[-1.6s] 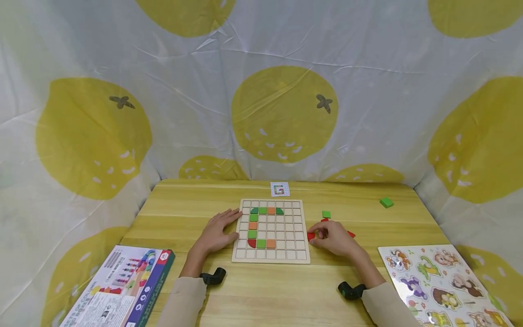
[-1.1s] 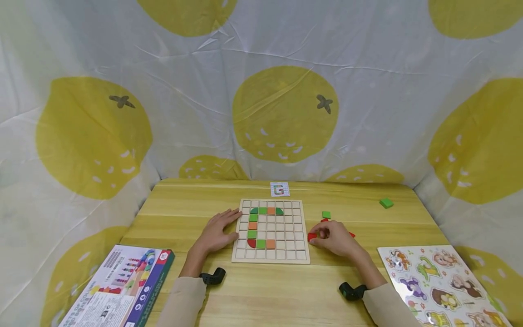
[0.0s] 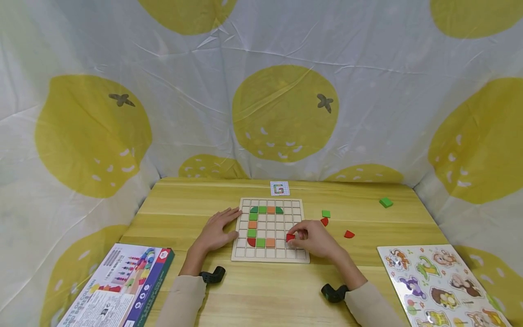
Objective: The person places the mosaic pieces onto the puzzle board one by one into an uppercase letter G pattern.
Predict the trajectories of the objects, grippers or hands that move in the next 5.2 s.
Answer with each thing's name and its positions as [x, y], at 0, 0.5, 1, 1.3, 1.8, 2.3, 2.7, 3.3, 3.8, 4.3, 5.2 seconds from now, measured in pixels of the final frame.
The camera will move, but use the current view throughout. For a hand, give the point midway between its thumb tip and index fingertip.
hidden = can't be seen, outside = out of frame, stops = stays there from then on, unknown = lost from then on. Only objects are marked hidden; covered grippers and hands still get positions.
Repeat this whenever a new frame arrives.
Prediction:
red quarter-circle tile: [290, 237] [280, 242] stops
green square tile: [325, 213] [325, 213] [325, 213] [325, 213] [325, 213] [325, 213] [325, 213] [326, 213] [326, 213] [318, 214] [294, 226]
right hand: [283, 242] [273, 246] [273, 246] [273, 245] [284, 235] [309, 222] [322, 215] [324, 215] [324, 215] [316, 216] [291, 229]

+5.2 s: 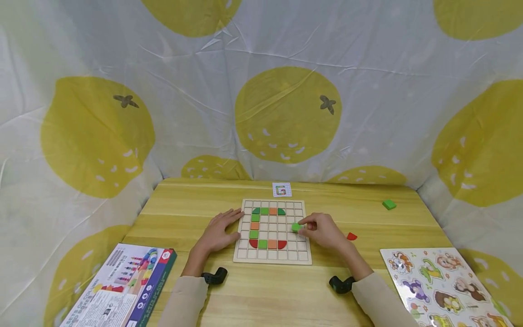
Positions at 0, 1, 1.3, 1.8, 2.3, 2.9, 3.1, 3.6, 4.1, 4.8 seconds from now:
green square tile: [296, 227] [283, 235] stops
right hand: [293, 231] [280, 237] [280, 237] [280, 237] [291, 230] [314, 224] [319, 224] stops

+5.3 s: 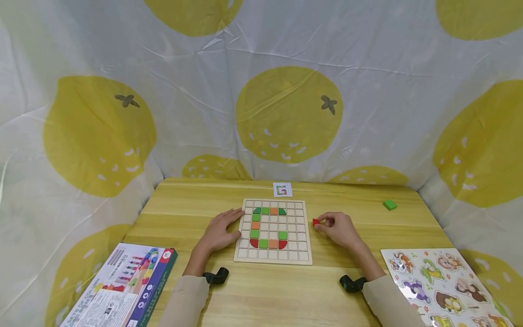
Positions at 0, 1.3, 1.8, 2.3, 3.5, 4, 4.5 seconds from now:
red quarter-circle tile: [315, 222] [284, 227] stops
red quarter-circle tile: [352, 237] [352, 237] [352, 237] [352, 237] hidden [350, 236] [341, 231]
right hand: [311, 225] [278, 229] [276, 229] [282, 227] [333, 230] [346, 234] [342, 231]

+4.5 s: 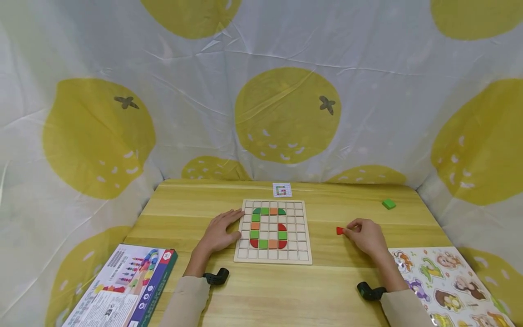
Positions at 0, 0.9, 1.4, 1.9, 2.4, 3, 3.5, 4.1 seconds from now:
red quarter-circle tile: [340, 231] [330, 229] [329, 228] [326, 226] [319, 225] [297, 220] [280, 222] [274, 226]
right hand: [341, 231] [325, 231] [327, 232] [322, 231] [314, 228] [293, 223] [275, 225] [268, 228]

